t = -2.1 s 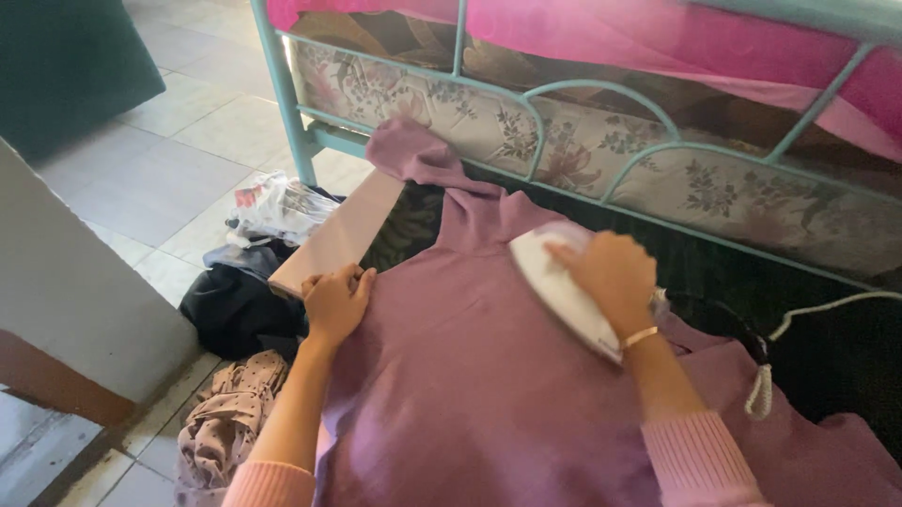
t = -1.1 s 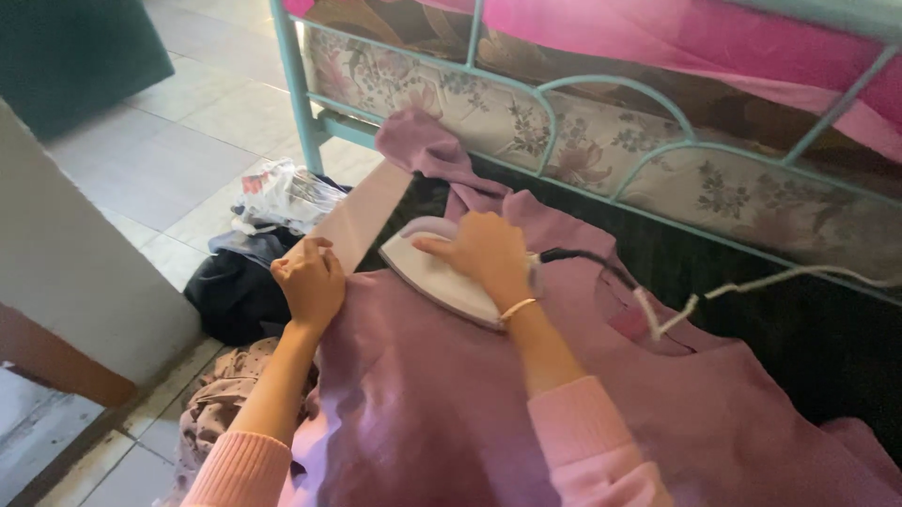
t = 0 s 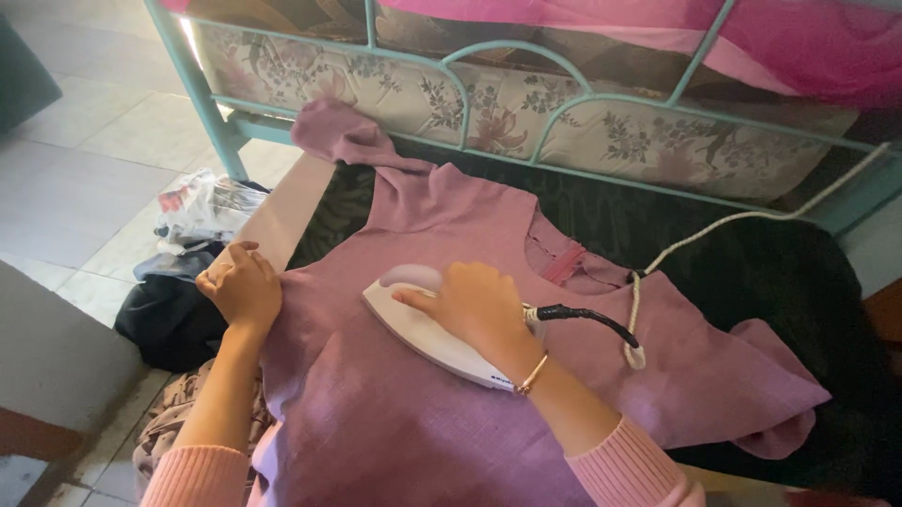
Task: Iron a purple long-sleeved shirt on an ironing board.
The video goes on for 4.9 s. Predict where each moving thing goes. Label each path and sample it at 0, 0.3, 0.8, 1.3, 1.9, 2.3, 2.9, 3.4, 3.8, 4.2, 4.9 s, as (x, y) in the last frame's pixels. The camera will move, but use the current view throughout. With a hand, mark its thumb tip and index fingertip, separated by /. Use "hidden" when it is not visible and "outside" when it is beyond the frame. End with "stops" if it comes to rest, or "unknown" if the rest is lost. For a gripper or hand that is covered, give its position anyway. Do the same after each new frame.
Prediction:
white and lilac electric iron: (451, 327) (463, 344) (442, 305) (357, 244) (499, 316) (507, 301) (480, 237) (434, 286) (487, 259) (543, 277) (515, 229)
left hand: (257, 254)/(249, 245) (260, 254)/(257, 232) (249, 229)/(253, 220) (230, 238)/(238, 233) (360, 245)/(358, 218) (416, 279)/(399, 242) (410, 259)/(393, 227) (345, 238)/(331, 222) (426, 282)/(406, 242) (428, 292)/(407, 251) (426, 289)/(396, 243)
right hand: (396, 299)/(452, 294) (417, 331)/(472, 313) (395, 285)/(448, 276) (303, 217)/(350, 207) (458, 280)/(505, 301) (479, 257)/(527, 274) (458, 202)/(497, 210) (403, 253)/(444, 261) (456, 218)/(497, 225) (514, 228)/(559, 241) (492, 183)/(532, 191)

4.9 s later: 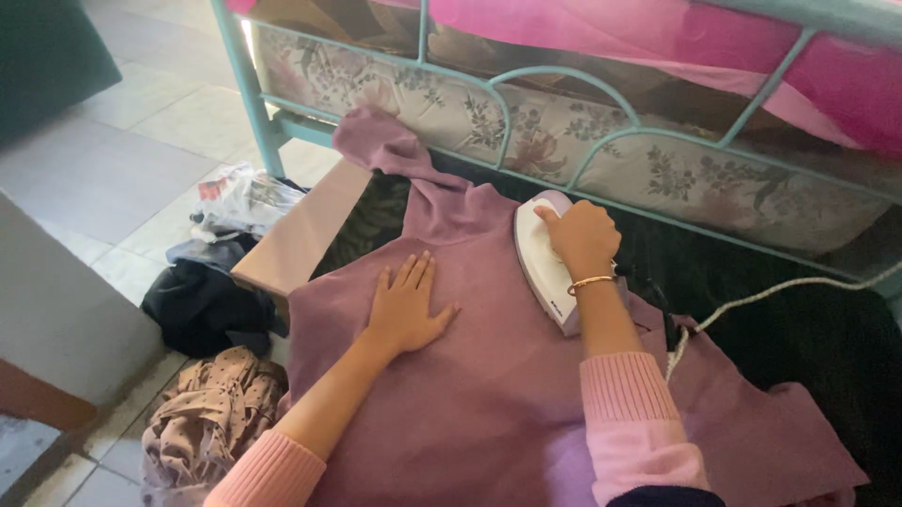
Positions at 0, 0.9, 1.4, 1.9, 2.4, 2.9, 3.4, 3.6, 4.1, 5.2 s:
white and lilac electric iron: (558, 262) (570, 274) (611, 308) (710, 307) (783, 306) (762, 298) (770, 308) stops
purple long-sleeved shirt: (507, 363) (507, 363) (507, 363) (507, 363) (530, 364) (516, 386) (507, 388) (504, 398) (590, 440) (642, 387)
left hand: (455, 308)/(430, 258) (428, 295)/(409, 257) (429, 292)/(411, 256) (430, 293)/(396, 247) (429, 283)/(390, 236) (445, 287)/(431, 274) (456, 379)/(441, 340) (443, 339)/(423, 310) (521, 321)/(532, 300) (453, 132)/(429, 92)
right hand: (535, 210)/(575, 222) (545, 225)/(588, 240) (585, 254)/(635, 271) (675, 269)/(727, 287) (700, 299)/(735, 294) (693, 303)/(709, 297) (526, 256)/(542, 224) (544, 280)/(550, 270) (718, 401)/(730, 382) (722, 401)/(735, 406)

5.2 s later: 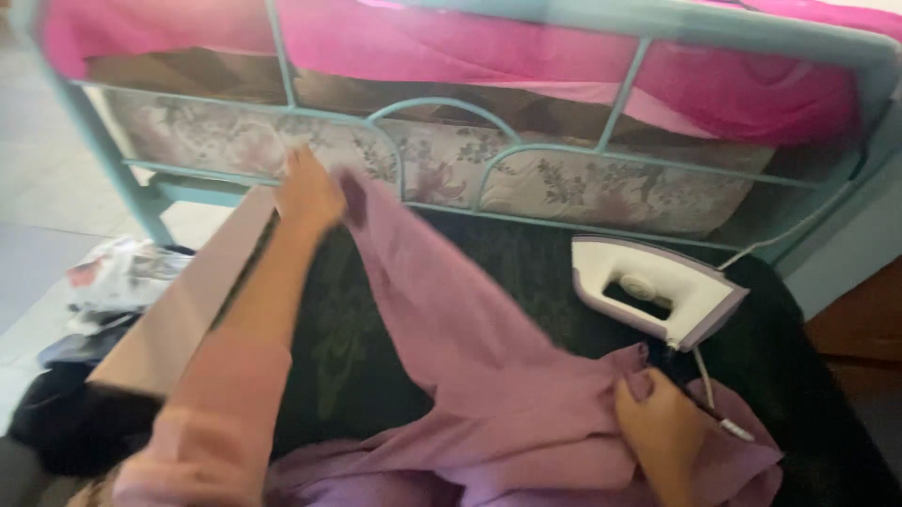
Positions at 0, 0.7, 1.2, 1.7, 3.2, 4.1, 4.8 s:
white and lilac electric iron: (651, 289) (651, 289) (651, 289) (651, 289) (651, 289) (648, 290) (492, 330)
purple long-sleeved shirt: (528, 401) (529, 421) (537, 444) (521, 464) (484, 395) (470, 415) (470, 415)
left hand: (333, 181)/(300, 147) (430, 336)/(414, 304) (476, 441)/(443, 423) (436, 440)/(422, 438) (387, 250)/(344, 225) (382, 302)/(362, 276) (332, 279)/(319, 270)
right hand: (626, 384)/(639, 386) (654, 403)/(688, 393) (610, 341)/(617, 342) (615, 404)/(619, 395) (486, 266)/(490, 236) (602, 321)/(613, 304) (463, 333)/(498, 302)

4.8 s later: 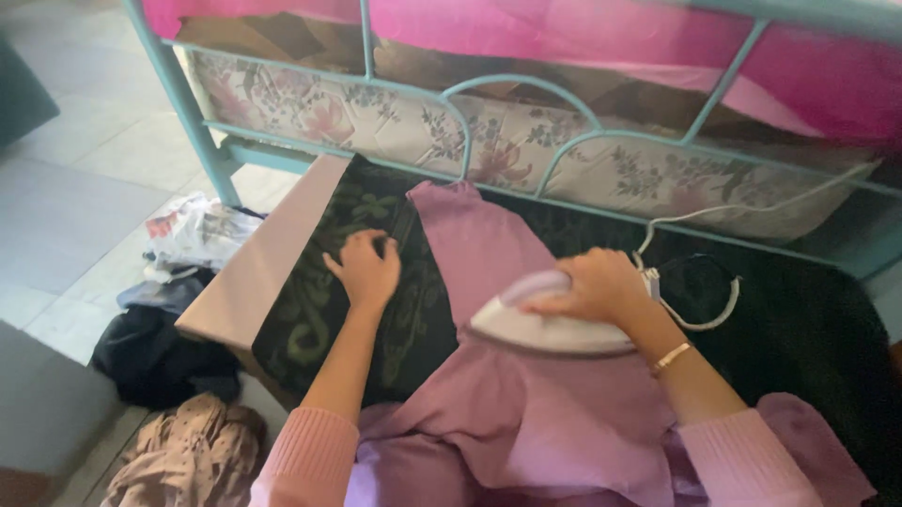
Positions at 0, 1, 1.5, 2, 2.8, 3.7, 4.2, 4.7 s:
white and lilac electric iron: (561, 313) (512, 318) (478, 263) (528, 341) (507, 267) (566, 299) (561, 287) (562, 276)
left hand: (394, 244)/(381, 234) (367, 270)/(371, 247) (356, 269)/(359, 247) (358, 267)/(361, 248) (365, 271)/(364, 249) stops
right hand: (528, 312)/(564, 285) (466, 295)/(519, 287) (448, 215)/(491, 222) (483, 292)/(532, 302) (471, 224)/(515, 229) (535, 268)/(569, 266) (533, 263)/(567, 260) (530, 244)/(569, 245)

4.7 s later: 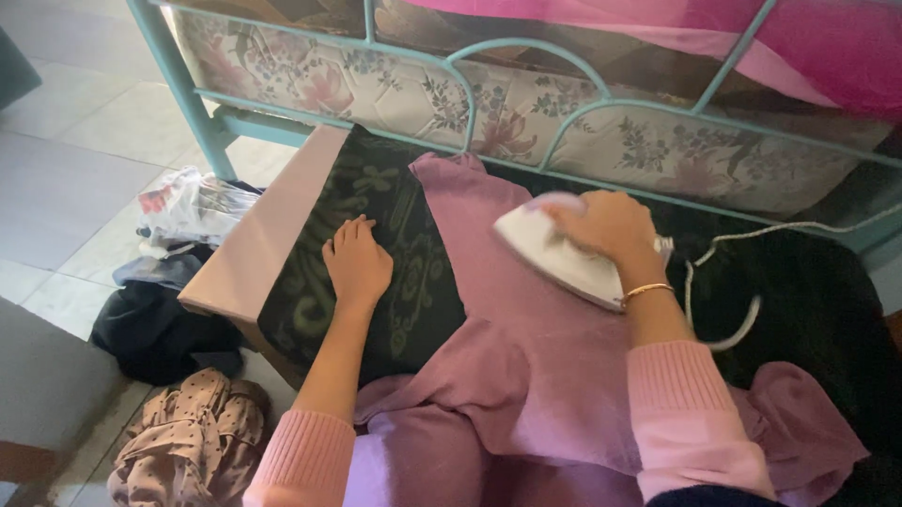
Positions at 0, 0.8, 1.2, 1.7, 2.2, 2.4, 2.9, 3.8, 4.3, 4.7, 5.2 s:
white and lilac electric iron: (578, 251) (525, 249) (522, 254) (604, 303) (716, 285) (763, 270) (740, 264) (739, 274) (736, 268) (700, 264) (560, 275)
purple long-sleeved shirt: (550, 366) (550, 366) (550, 366) (550, 366) (550, 366) (550, 366) (550, 366) (571, 386) (545, 386) stops
left hand: (372, 246)/(369, 222) (372, 247)/(367, 221) (371, 245)/(368, 222) (381, 242)/(390, 219) (560, 293)/(534, 247) (561, 295)/(536, 250) (470, 258)/(448, 239) (506, 338)/(479, 293) (565, 385)/(570, 335) (478, 274)/(465, 263) (461, 218)/(441, 217)
right hand: (543, 217)/(582, 219) (478, 221)/(521, 217) (475, 226)/(524, 223) (554, 275)/(602, 273) (669, 239)/(721, 250) (694, 264)/(711, 255) (653, 266)/(670, 256) (640, 343)/(626, 305) (669, 281)/(678, 270) (665, 235)/(706, 237) (535, 222)/(574, 227)

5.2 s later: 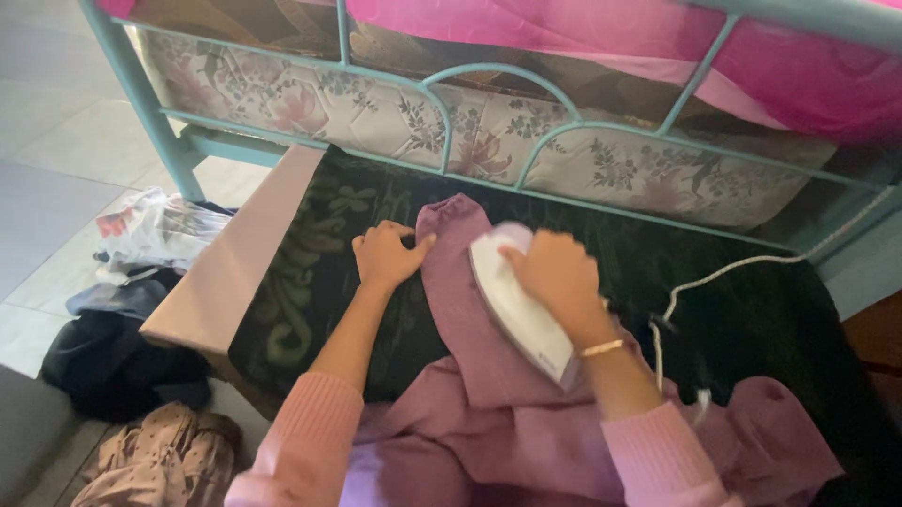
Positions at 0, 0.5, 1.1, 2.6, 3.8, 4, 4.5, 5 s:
white and lilac electric iron: (530, 300) (497, 260) (512, 296) (440, 276) (450, 282) (442, 287) (517, 265) (454, 289)
left hand: (431, 242)/(411, 242) (417, 235)/(409, 232) (413, 230)/(406, 229) (351, 219)/(346, 219) (361, 227)/(356, 225) stops
right hand: (503, 247)/(543, 250) (472, 216)/(510, 221) (487, 250)/(528, 254) (415, 234)/(452, 235) (427, 240)/(465, 240) (414, 250)/(453, 248) (492, 220)/(528, 226) (425, 246)/(462, 250)

